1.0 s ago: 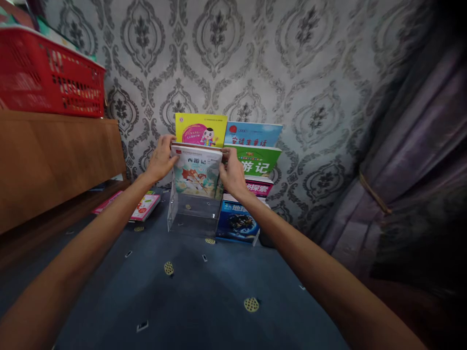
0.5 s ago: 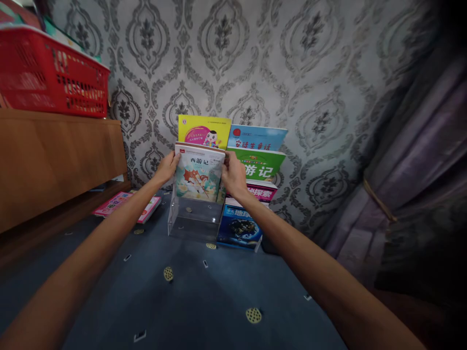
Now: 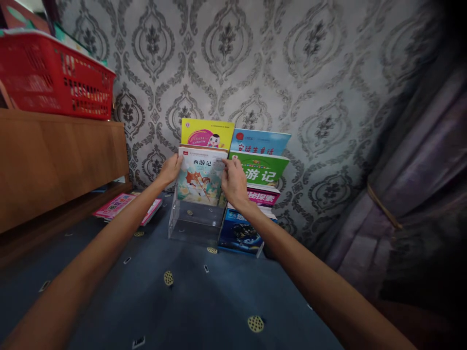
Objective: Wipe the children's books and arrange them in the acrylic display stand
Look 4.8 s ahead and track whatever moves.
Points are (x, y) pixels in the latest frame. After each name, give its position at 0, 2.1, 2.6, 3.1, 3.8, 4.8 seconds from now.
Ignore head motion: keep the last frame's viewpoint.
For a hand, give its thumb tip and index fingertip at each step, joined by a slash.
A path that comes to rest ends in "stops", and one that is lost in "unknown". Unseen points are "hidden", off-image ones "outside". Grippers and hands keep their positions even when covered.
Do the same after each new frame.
pink hidden-picture books with fox and tiger cover: (124, 206) (124, 206) (124, 206) (124, 206) hidden (125, 225)

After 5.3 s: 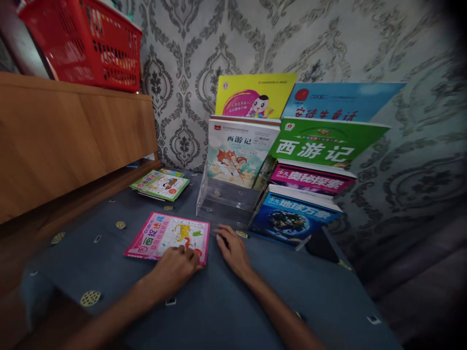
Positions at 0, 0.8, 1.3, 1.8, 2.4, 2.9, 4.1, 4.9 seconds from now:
pink hidden-picture books with fox and tiger cover: (171, 237) (226, 276) (222, 273) (222, 273) (220, 272) (222, 269) (224, 270) (220, 272)
left hand: (199, 266)/(195, 261) (212, 254)/(217, 251) (201, 239)/(207, 236) (201, 237)/(208, 233) (202, 236)/(205, 237) (202, 236)/(205, 237) (197, 252)/(207, 247) (183, 278)/(186, 273)
right hand: (219, 236)/(211, 231) (231, 255)/(220, 244) (209, 252)/(202, 240) (227, 261)/(228, 240) (222, 272)/(221, 249) (191, 289)/(192, 259) (224, 306)/(218, 273) (245, 279)/(242, 258)

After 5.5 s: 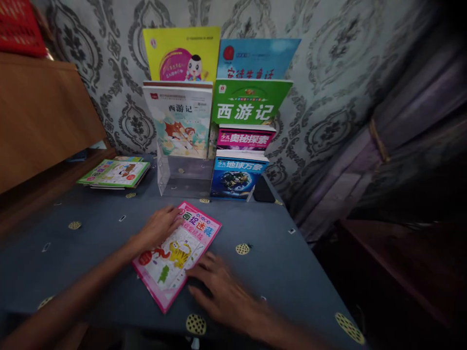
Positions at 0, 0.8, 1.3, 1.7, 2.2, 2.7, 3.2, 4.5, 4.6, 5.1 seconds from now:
pink hidden-picture books with fox and tiger cover: (179, 253) (178, 238) (183, 234) (181, 234) (181, 235) (179, 235) (174, 242) (180, 232) stops
left hand: (182, 218)/(182, 215) (214, 233)/(209, 227) (214, 231)/(212, 225) (212, 230)/(211, 228) (211, 232)/(211, 229) (214, 235)/(211, 226) (209, 231)/(207, 223) (198, 221)/(200, 213) (198, 234)/(201, 220) (184, 276)/(194, 254)
right hand: (189, 289)/(181, 277) (225, 217)/(218, 217) (227, 220)/(216, 212) (225, 223)/(216, 214) (225, 222)/(216, 215) (225, 232)/(217, 232) (215, 237)/(211, 226) (202, 220)/(204, 209) stops

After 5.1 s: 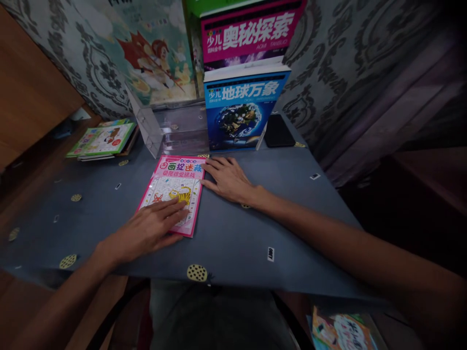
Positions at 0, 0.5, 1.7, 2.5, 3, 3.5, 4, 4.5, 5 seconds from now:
pink hidden-picture books with fox and tiger cover: (173, 193) (171, 190) (167, 205) (169, 204) (171, 201) (171, 198) (172, 198) (175, 199) (173, 202)
left hand: (181, 235)/(191, 213) (178, 232)/(187, 223) (176, 238)/(185, 227) (169, 219)/(176, 207) (161, 180)/(163, 180) (162, 172)/(162, 171) (162, 170)/(162, 169) (162, 171)/(162, 169) (158, 166)/(162, 167)
right hand: (199, 180)/(201, 168) (193, 212)/(180, 204) (189, 228)/(174, 219) (185, 258)/(190, 260) (185, 248)/(186, 249) (183, 257)/(185, 246) (182, 229)/(178, 218) (192, 182)/(197, 161) (191, 191)/(197, 166)

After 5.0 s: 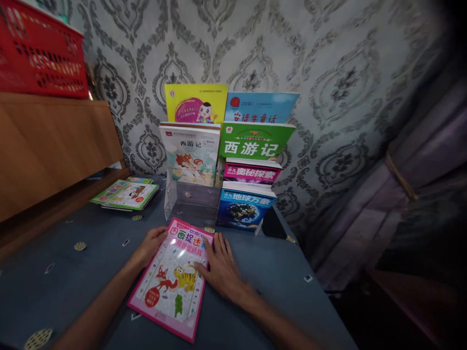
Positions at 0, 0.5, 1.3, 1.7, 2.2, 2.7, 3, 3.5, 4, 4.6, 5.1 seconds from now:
pink hidden-picture books with fox and tiger cover: (175, 275) (176, 264) (184, 247) (186, 251) (186, 246) (180, 230) (176, 226) (180, 208) (172, 108) (184, 42) (186, 66)
left hand: (172, 234)/(173, 233) (169, 228)/(170, 225) (157, 211)/(168, 224) (159, 224)/(170, 230) (166, 234)/(168, 234) (161, 216)/(164, 213) (158, 212)/(164, 206) (163, 192)/(170, 189) (146, 95)/(149, 95) (153, 29)/(150, 31) (159, 54)/(157, 59)
right hand: (195, 266)/(203, 238) (189, 269)/(199, 235) (203, 245)/(199, 235) (203, 248)/(199, 239) (198, 253)/(199, 245) (199, 238)/(199, 241) (196, 232)/(199, 238) (198, 210)/(194, 207) (197, 121)/(196, 117) (213, 64)/(212, 60) (212, 74)/(212, 75)

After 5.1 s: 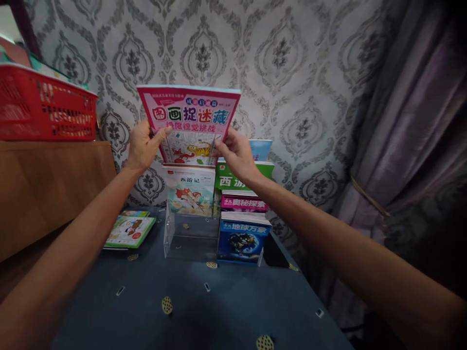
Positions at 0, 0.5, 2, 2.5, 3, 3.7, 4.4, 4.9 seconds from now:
pink hidden-picture books with fox and tiger cover: (190, 129) (185, 140) (186, 157) (188, 158) (190, 161) (183, 162) (182, 162) (185, 154)
left hand: (171, 124)/(167, 123) (170, 133)/(172, 139) (172, 162)/(176, 173) (175, 172)/(175, 173) (160, 160)/(173, 168) (173, 171)/(174, 171) (173, 171)/(179, 173) (174, 161)/(178, 165)

